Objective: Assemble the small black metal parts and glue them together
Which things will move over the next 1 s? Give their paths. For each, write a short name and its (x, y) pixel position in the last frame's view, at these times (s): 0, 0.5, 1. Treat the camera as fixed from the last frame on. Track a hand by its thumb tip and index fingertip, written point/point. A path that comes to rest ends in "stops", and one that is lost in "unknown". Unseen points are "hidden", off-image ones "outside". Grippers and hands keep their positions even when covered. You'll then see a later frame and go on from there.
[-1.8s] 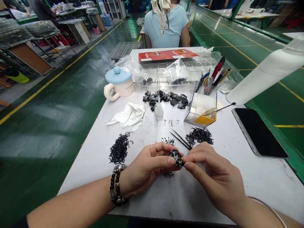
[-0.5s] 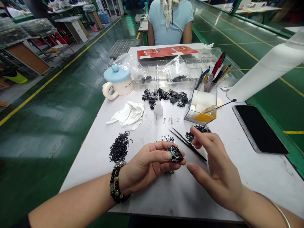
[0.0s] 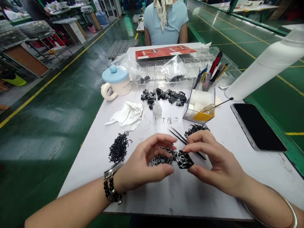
black ornamental metal piece: (184, 160) (182, 167) (181, 169)
left hand: (175, 171)/(178, 145) (170, 169)/(186, 164) (171, 173)/(184, 171)
right hand: (187, 164)/(183, 153) (184, 166)/(181, 160) (180, 170)/(178, 166)

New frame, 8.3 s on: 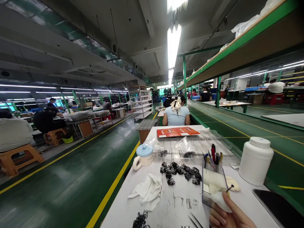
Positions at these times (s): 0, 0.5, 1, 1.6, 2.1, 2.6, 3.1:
small translucent glue bottle: hidden (221, 201) (223, 204) (233, 226) outside outside outside

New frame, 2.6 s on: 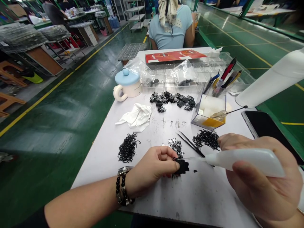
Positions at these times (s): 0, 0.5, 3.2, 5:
small translucent glue bottle: (246, 161) (261, 165) (175, 120) (175, 120)
thin black applicator stick: (231, 112) (231, 112) (257, 119) (284, 108)
right hand: (234, 161)/(236, 158) (252, 165)/(244, 166) (289, 124)/outside (303, 108)/outside

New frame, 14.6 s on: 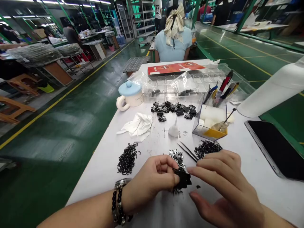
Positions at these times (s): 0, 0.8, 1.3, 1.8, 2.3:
black ornamental metal piece: (183, 179) (187, 178) (273, 189) hidden hidden
left hand: (182, 182)/(178, 172) (187, 179)/(184, 172) (196, 193)/(196, 176) (166, 125)/(166, 121) (162, 126)/(163, 120)
right hand: (194, 183)/(190, 173) (194, 181)/(191, 174) (258, 201)/(261, 185) unknown

